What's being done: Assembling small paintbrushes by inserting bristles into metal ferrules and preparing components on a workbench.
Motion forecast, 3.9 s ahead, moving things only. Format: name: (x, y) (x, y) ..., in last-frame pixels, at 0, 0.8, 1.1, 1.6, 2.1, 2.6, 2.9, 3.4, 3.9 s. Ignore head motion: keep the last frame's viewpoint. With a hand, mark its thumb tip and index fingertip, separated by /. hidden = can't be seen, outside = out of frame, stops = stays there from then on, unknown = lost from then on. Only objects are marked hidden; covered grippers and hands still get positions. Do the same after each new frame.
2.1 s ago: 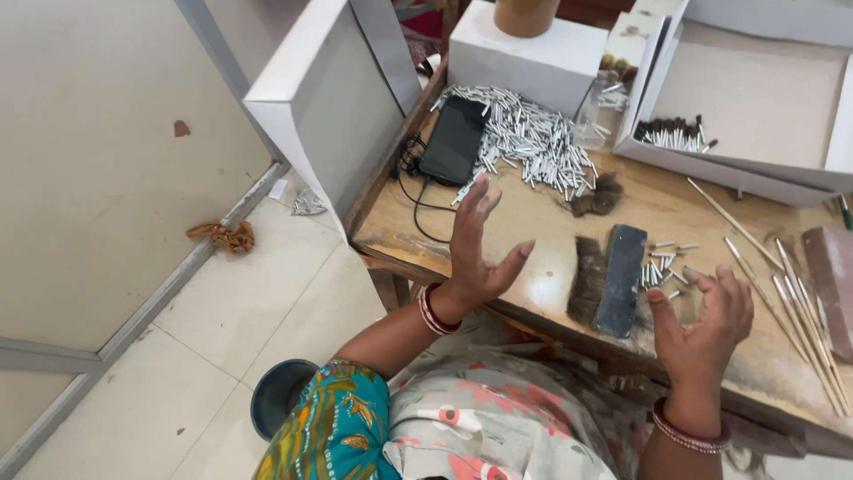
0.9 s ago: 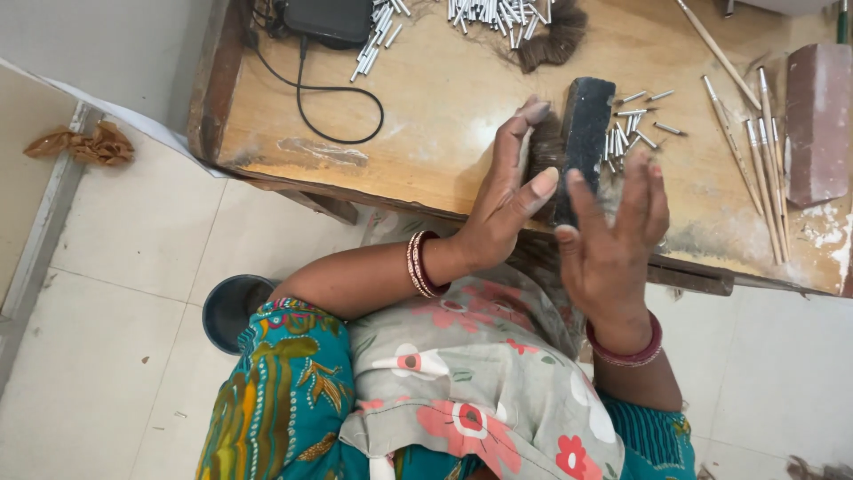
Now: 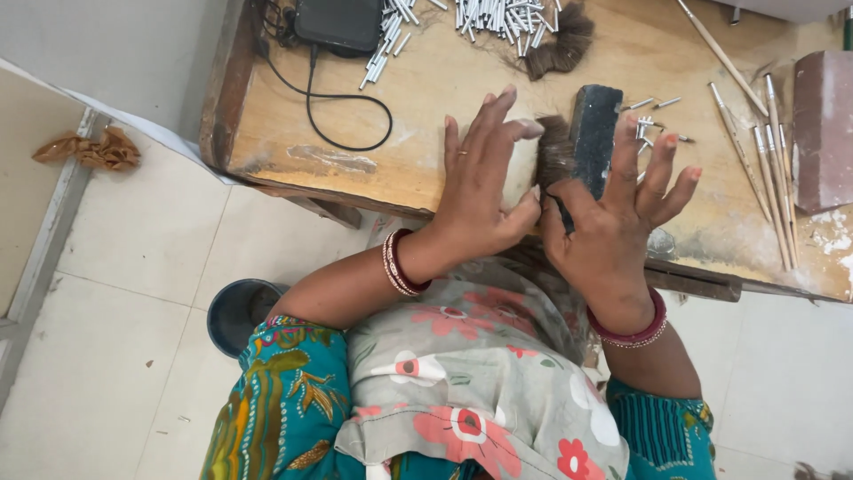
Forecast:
small silver metal ferrule: hidden hidden hidden hidden hidden hidden (609, 226) (605, 238) (601, 243)
small tuft of brown bristles: hidden (599, 212) (594, 223) (588, 235) (626, 246) (613, 243) (614, 238) (613, 246) hidden
left hand: (531, 188)/(526, 117) (544, 211)/(541, 186) (584, 228)/(572, 231) (580, 231)/(566, 233) (408, 17)/(403, 1) (452, 51)/(459, 39) (603, 225)/(606, 219) (585, 223)/(593, 221) (580, 235)/(589, 231)
right hand: (550, 195)/(557, 199) (601, 220)/(615, 214) (590, 233)/(606, 227) (594, 243)/(602, 238) (637, 255)/(645, 243) (626, 244)/(632, 238) (633, 251)/(630, 238) (617, 249)/(629, 245) (617, 242)/(628, 248)

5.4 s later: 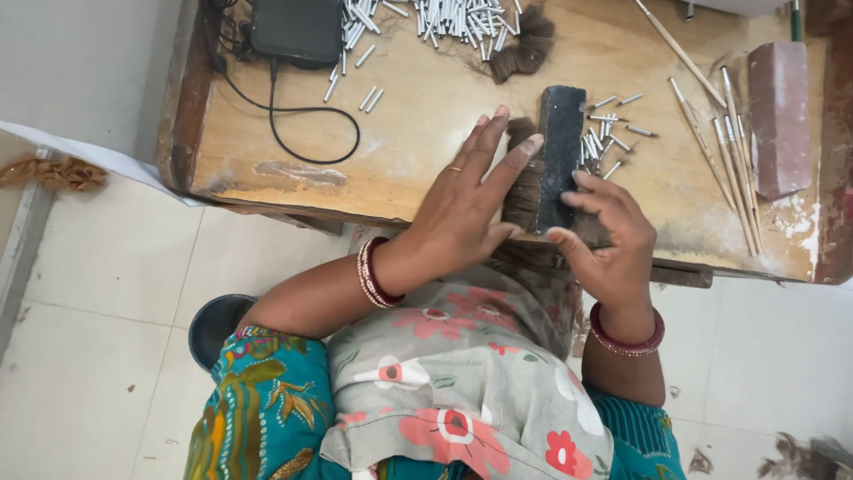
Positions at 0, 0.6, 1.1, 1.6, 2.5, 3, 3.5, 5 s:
small silver metal ferrule: hidden hidden hidden hidden hidden (564, 209) (573, 230) (590, 189)
left hand: (516, 230)/(530, 136) (492, 189)/(478, 130) (512, 221)/(506, 207) (557, 237)/(544, 237) (374, 84)/(379, 71) (554, 202)/(558, 197) (553, 215)/(561, 210) (539, 209)/(543, 175)
right hand: (550, 223)/(579, 189) (517, 212)/(523, 208) (528, 208)/(534, 208) (568, 237)/(580, 239) (608, 235)/(616, 226) (585, 237)/(591, 225) (591, 249)/(598, 234) (589, 206)/(600, 198)

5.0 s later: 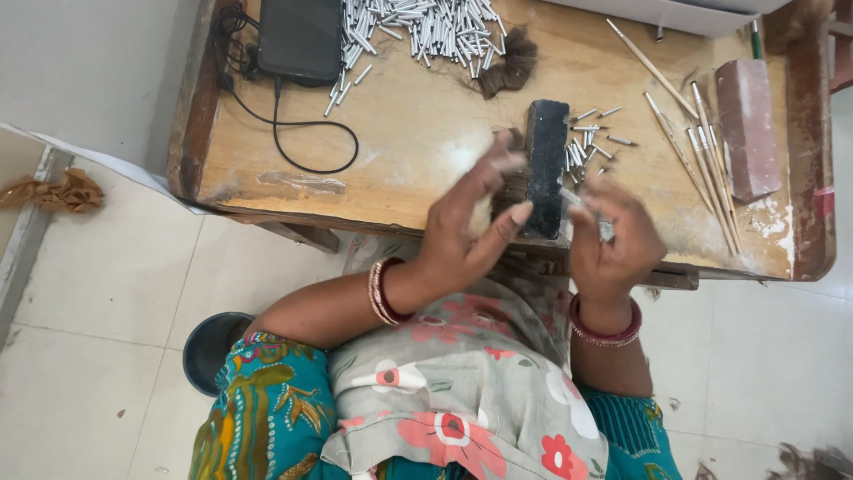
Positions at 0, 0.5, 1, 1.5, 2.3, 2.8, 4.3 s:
small silver metal ferrule: (363, 73) (363, 73) (363, 73) (363, 73) (363, 73) (363, 73) (569, 242)
left hand: (523, 216)/(526, 184) (531, 229)/(513, 155) (489, 235)/(495, 195) (492, 226)/(489, 219) (531, 261)/(520, 257) (530, 250)/(526, 253) (549, 230)/(558, 225)
right hand: (570, 212)/(580, 205) (533, 232)/(546, 214) (510, 219)/(517, 225) (540, 220)/(547, 215) (555, 257)/(556, 254) (527, 253)/(542, 240) (586, 262)/(593, 248)

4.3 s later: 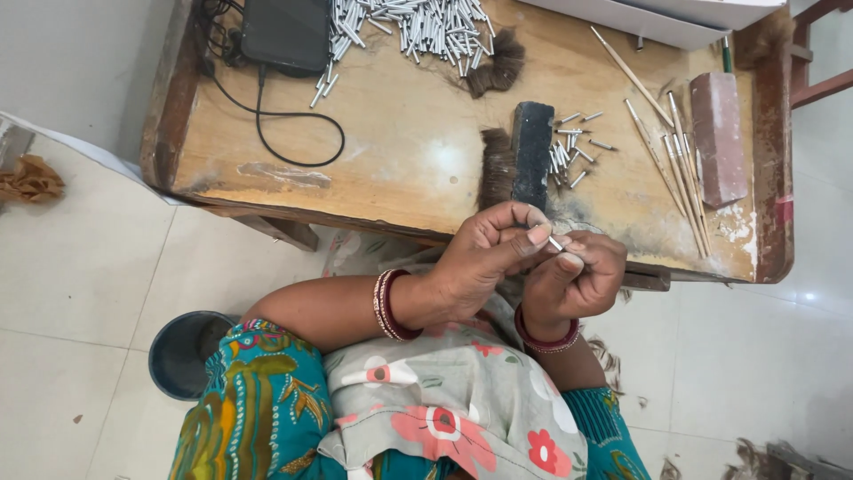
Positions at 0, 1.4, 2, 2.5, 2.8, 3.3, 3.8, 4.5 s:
small silver metal ferrule: (556, 244) (545, 262) hidden hidden hidden hidden hidden hidden
left hand: (536, 232)/(544, 228) (532, 263)/(535, 259) (492, 236)/(511, 150) (494, 214)/(484, 146) (455, 181)/(437, 138) (476, 223)/(483, 187) (486, 225)/(483, 210) (537, 239)/(525, 238)
right hand: (572, 264)/(577, 250) (550, 254)/(559, 261) (551, 208)/(571, 185) (517, 234)/(535, 221) (491, 229)/(501, 228) (499, 219)/(505, 221) (500, 211)/(511, 210) (547, 239)/(558, 229)

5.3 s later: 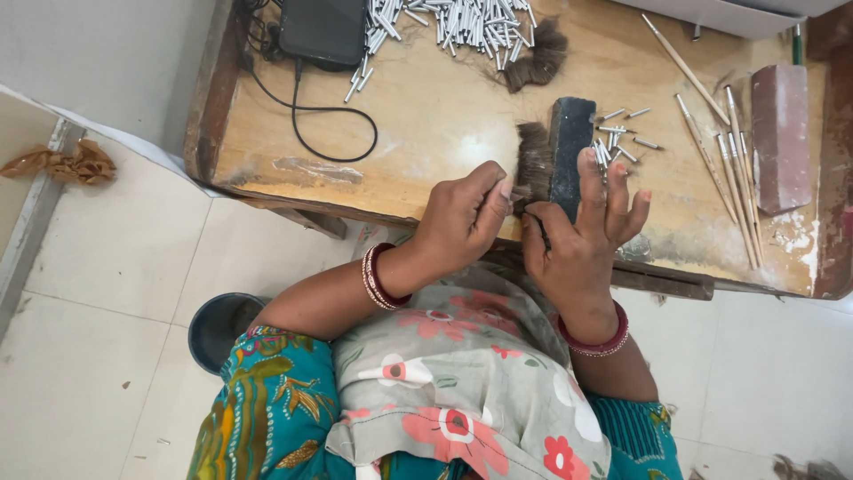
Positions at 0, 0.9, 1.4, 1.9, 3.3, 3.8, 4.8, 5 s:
small silver metal ferrule: hidden hidden hidden hidden hidden (584, 223) (580, 248) (575, 247)
small tuft of brown bristles: hidden (575, 212) (557, 222) (554, 229) (611, 231) (592, 232) hidden hidden
left hand: (509, 183)/(500, 195) (533, 220)/(537, 210) (549, 225)/(545, 221) (549, 232)/(544, 234) (375, 55)/(372, 40) (566, 211)/(572, 209) (560, 239)/(568, 232) (555, 242)/(560, 239)
right hand: (529, 213)/(533, 211) (579, 212)/(587, 210) (549, 232)/(563, 220) (547, 242)/(563, 229) (624, 240)/(632, 230) (607, 247)/(607, 232) (597, 250)/(606, 256) (572, 254)/(606, 240)

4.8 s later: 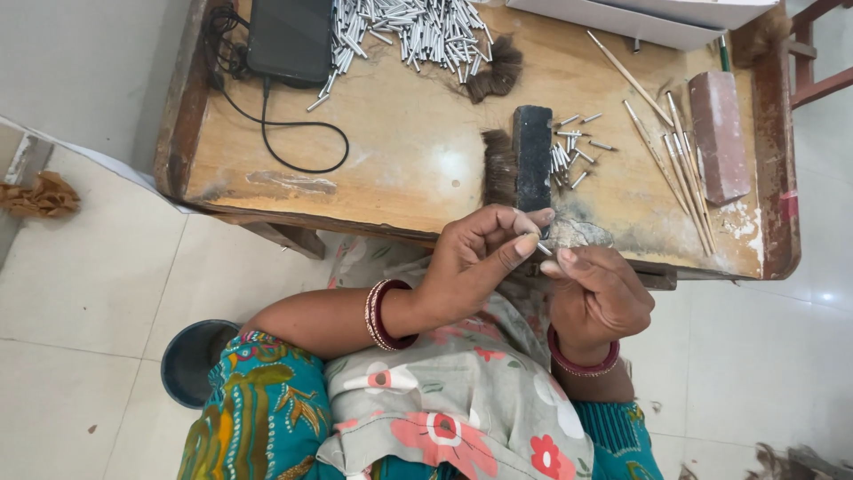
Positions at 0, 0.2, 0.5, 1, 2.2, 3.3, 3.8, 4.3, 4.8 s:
small silver metal ferrule: (544, 249) (539, 250) (539, 255) (574, 190) hidden hidden hidden hidden hidden
small tuft of brown bristles: hidden hidden hidden hidden hidden (538, 226) (530, 245) (529, 244) (560, 249)
left hand: (524, 242)/(532, 236) (521, 246)/(526, 242) (523, 249)/(531, 243) (504, 187)/(500, 138) (451, 223)/(459, 145) (495, 236)/(489, 212) (525, 250)/(513, 252) (527, 253)/(519, 257) (425, 108)/(435, 95)
right hand: (560, 251)/(568, 255) (538, 256)/(567, 241) (534, 253)/(553, 249) (578, 195)/(594, 197) (524, 231)/(534, 213) (541, 232)/(550, 228) (533, 247)/(538, 251) (526, 267)/(536, 241) (580, 250)/(580, 242)

